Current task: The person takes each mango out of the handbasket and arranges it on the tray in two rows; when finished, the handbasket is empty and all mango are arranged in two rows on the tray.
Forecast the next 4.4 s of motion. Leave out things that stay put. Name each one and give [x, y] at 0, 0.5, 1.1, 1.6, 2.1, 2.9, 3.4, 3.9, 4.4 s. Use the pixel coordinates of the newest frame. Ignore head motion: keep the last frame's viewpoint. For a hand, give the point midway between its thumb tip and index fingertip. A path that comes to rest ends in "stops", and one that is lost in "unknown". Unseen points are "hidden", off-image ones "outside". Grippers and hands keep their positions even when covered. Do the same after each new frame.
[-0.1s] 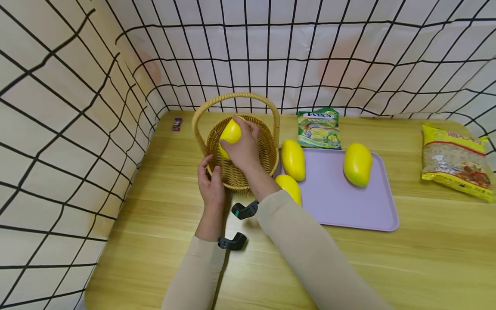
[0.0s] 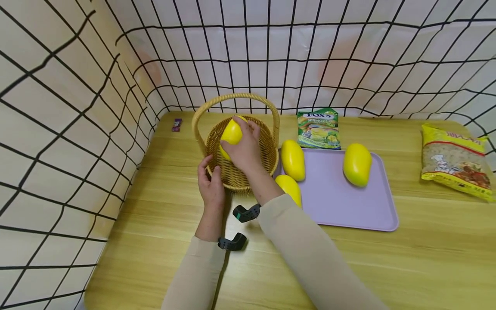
yellow mango: [232, 138] [241, 147] [276, 165] [311, 176] [332, 193] [347, 201] stops
right hand: [231, 129] [238, 137] [272, 159] [308, 169] [330, 184] [347, 191] [349, 191] stops

